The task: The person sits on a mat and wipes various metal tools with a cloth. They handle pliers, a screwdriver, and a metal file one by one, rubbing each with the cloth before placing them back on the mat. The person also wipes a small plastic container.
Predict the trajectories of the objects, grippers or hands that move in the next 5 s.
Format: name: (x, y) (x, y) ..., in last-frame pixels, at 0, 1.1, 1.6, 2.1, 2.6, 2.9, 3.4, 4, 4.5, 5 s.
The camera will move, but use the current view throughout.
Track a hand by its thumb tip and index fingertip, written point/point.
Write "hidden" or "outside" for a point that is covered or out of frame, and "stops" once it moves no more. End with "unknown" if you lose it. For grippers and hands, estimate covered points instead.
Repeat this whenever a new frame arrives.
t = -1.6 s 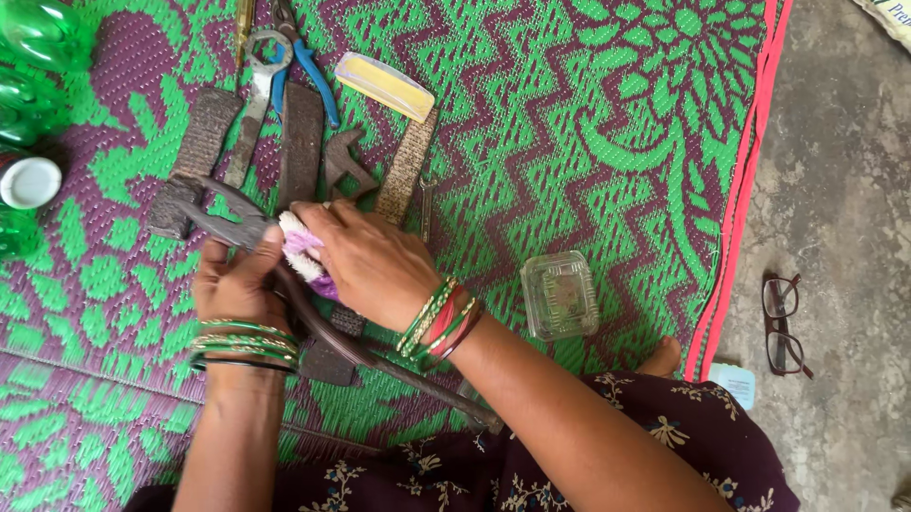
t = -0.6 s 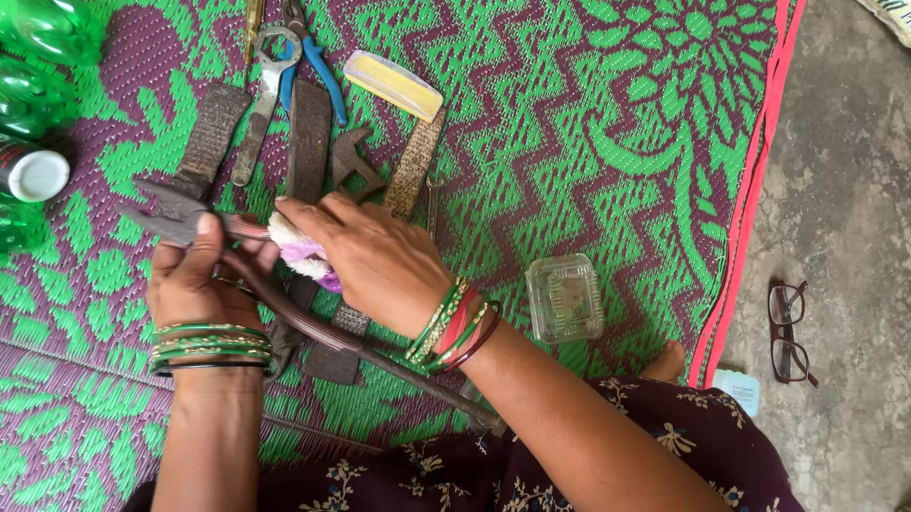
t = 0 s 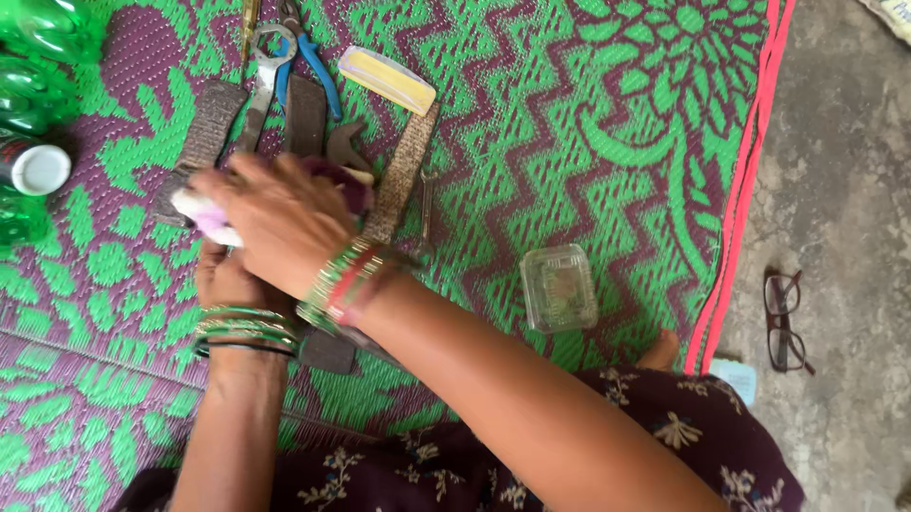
large pliers with reddish-brown handles: (256, 235) (252, 227) (254, 196) (267, 212) (269, 218) (250, 219) (208, 207) (225, 213) (195, 208) (234, 214)
purple and white cloth: (228, 213) (281, 228) (388, 230) (323, 236) (312, 240) (305, 236) (395, 195) (294, 218) (402, 186) (249, 211)
left hand: (259, 233)/(235, 204) (241, 207)/(227, 191) (219, 194)/(240, 163) (277, 201)/(242, 215) (268, 206)/(254, 195) (243, 187)/(229, 190) (186, 176)/(186, 180) (209, 187)/(212, 198) (157, 177)/(166, 184) (216, 187)/(225, 193)
right hand: (250, 238)/(204, 187) (301, 234)/(250, 164) (392, 200)/(389, 156) (332, 223)/(316, 145) (303, 215)/(328, 204) (300, 237)/(313, 197) (413, 222)/(375, 156) (316, 229)/(288, 167) (423, 214)/(394, 142) (262, 219)/(254, 168)

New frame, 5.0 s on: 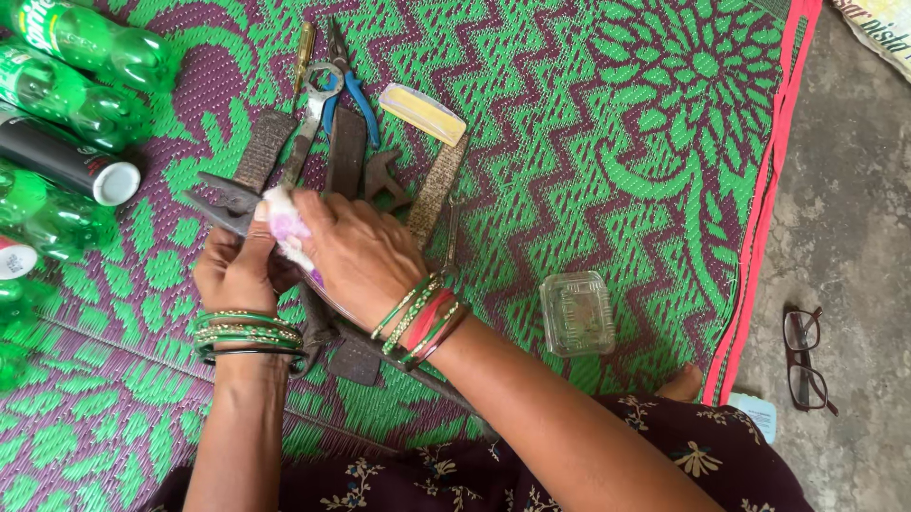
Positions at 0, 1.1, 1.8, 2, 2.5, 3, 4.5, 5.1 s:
large pliers with reddish-brown handles: (273, 235) (275, 246) (269, 239) (275, 242) (288, 241) (297, 246) (265, 229) (296, 234)
purple and white cloth: (289, 230) (299, 233) (284, 236) (297, 234) (330, 254) (326, 251) (281, 241) (370, 255)
left hand: (260, 211)/(267, 216) (263, 210)/(273, 226) (251, 210)/(261, 230) (259, 212)/(266, 234) (271, 207)/(270, 237) (281, 210)/(284, 233) (282, 211)/(282, 199) (276, 207)/(295, 219)
right hand: (300, 237)/(295, 193) (310, 228)/(325, 216) (311, 251)/(290, 200) (298, 234)/(323, 219) (339, 230)/(343, 197) (337, 245)/(338, 215) (304, 254)/(267, 174) (378, 259)/(364, 202)

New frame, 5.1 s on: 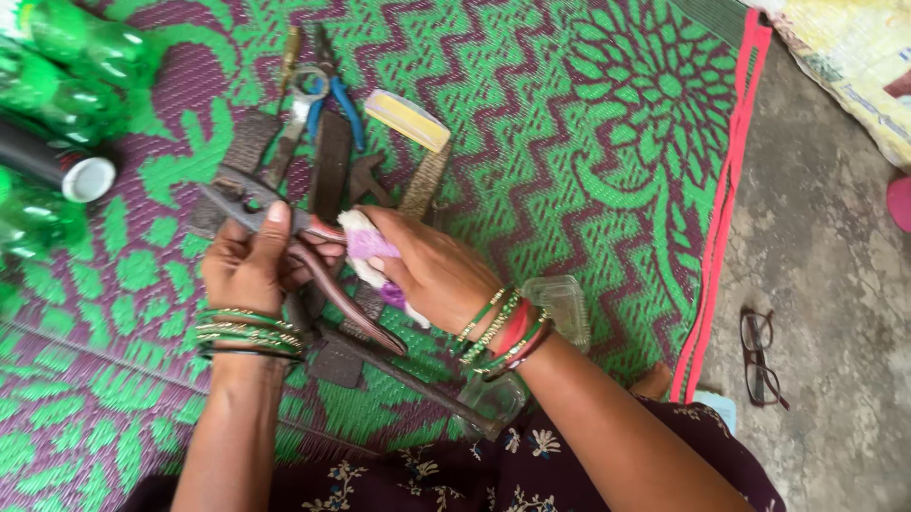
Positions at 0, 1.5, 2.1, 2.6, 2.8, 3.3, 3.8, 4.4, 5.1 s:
large pliers with reddish-brown handles: (296, 235) (450, 199) (416, 189) (401, 199) (365, 190) (365, 175) (326, 180) (353, 184) (416, 248)
purple and white cloth: (373, 256) (458, 245) (430, 245) (420, 273) (397, 249) (407, 269) (380, 259) (396, 201) (433, 195)
left hand: (276, 207)/(294, 220) (444, 232)/(439, 175) (406, 211)/(400, 161) (393, 211)/(394, 167) (355, 206)/(345, 163) (348, 203)/(340, 158) (311, 187)/(317, 153) (350, 197)/(352, 167) (429, 271)/(416, 213)
right hand: (381, 260)/(367, 203) (482, 193)/(455, 191) (434, 217)/(449, 183) (443, 205)/(416, 201) (397, 237)/(415, 182) (426, 187)/(386, 187) (373, 224)/(383, 173) (403, 180)/(422, 120) (454, 167)/(464, 128)

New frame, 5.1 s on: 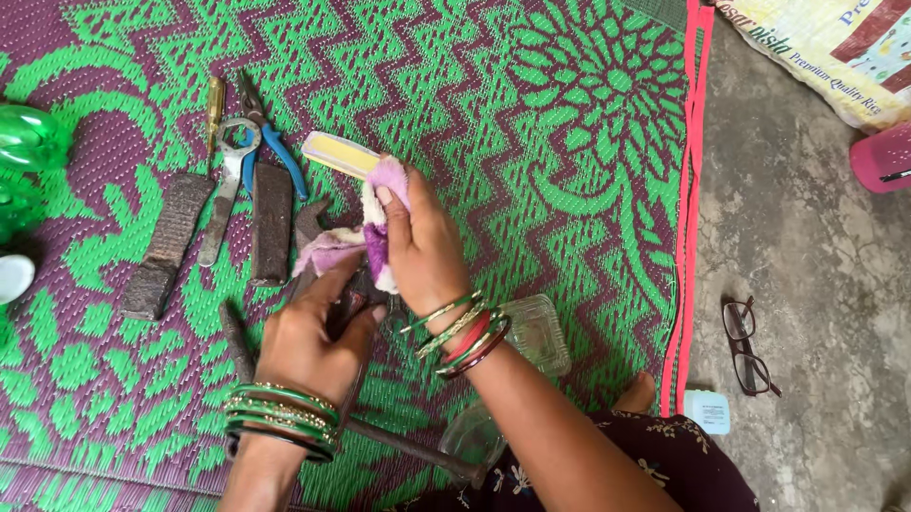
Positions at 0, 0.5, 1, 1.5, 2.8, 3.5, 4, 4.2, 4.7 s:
large pliers with reddish-brown handles: (356, 292) (336, 302) (322, 319) (338, 298) (319, 303) (335, 297) (345, 294) (324, 297) (357, 303)
purple and white cloth: (370, 230) (350, 235) (305, 236) (370, 226) (331, 239) (296, 252) (409, 230) (347, 233) (374, 236)
left hand: (373, 314)/(352, 253) (350, 304)/(331, 243) (318, 302)/(320, 256) (355, 313)/(337, 257) (335, 305)/(335, 246) (342, 309)/(297, 265) (363, 321)/(319, 257) (353, 317)/(300, 269) (376, 324)/(337, 264)
right hand: (387, 200)/(394, 156) (359, 215)/(354, 164) (308, 261)/(311, 171) (375, 207)/(383, 168) (355, 221)/(369, 157) (299, 258)/(308, 172) (430, 168)/(424, 143) (358, 202)/(373, 145) (392, 184)/(392, 146)

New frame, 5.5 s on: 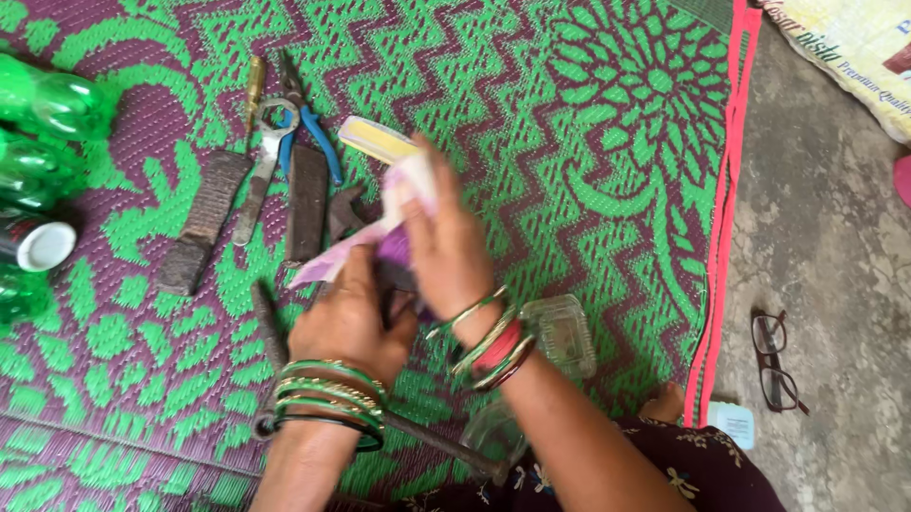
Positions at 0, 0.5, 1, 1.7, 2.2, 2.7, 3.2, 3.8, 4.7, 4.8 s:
large pliers with reddish-brown handles: (393, 292) (354, 312) (368, 305) (372, 284) (397, 297) (386, 279) (412, 288) (369, 302) (264, 230) (235, 245)
purple and white cloth: (394, 225) (347, 234) (359, 234) (458, 207) (394, 233) (446, 210) (417, 237) (379, 246) (323, 290) (313, 302)
left hand: (406, 312)/(367, 244) (381, 306)/(331, 268) (396, 312)/(354, 264) (394, 293)/(363, 231) (408, 307)/(395, 248) (394, 264)/(380, 208) (421, 288)/(376, 198) (353, 286)/(314, 183) (278, 228)/(290, 211) (254, 235)/(262, 206)
right hand: (407, 196)/(425, 138) (351, 253)/(365, 166) (375, 219)/(391, 156) (503, 167)/(482, 149) (420, 192)/(422, 159) (490, 171)/(459, 152) (458, 183)/(425, 184) (371, 237)/(379, 190) (311, 271)/(322, 187) (304, 283)/(310, 197)

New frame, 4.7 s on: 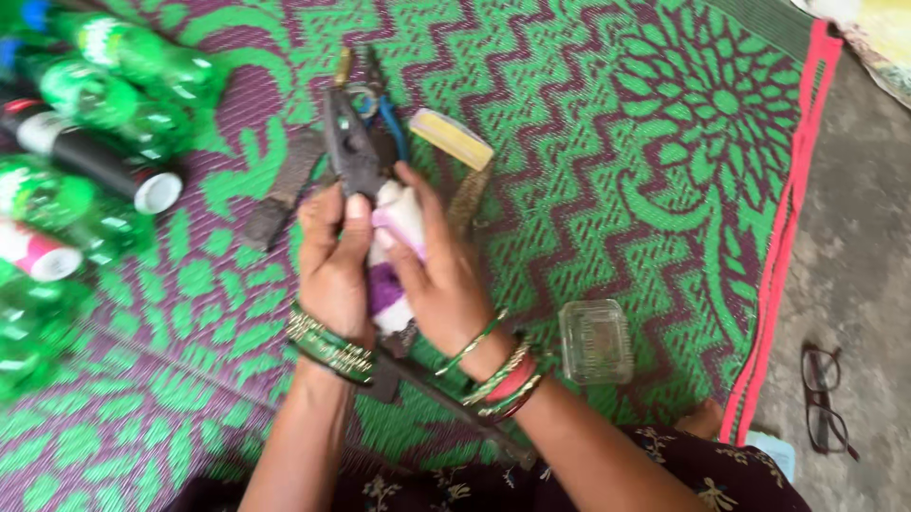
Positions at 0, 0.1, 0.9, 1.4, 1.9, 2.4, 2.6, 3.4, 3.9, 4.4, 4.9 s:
large pliers with reddish-brown handles: (363, 192) (343, 200) outside hidden outside outside outside outside outside outside hidden
purple and white cloth: (394, 256) (386, 264) outside outside outside outside outside outside outside outside outside
left hand: (359, 200)/(370, 187) (341, 202)/(350, 179) outside outside outside outside outside outside outside outside outside
right hand: (386, 238)/(404, 166) (380, 246)/(394, 173) outside outside outside outside outside outside outside outside outside

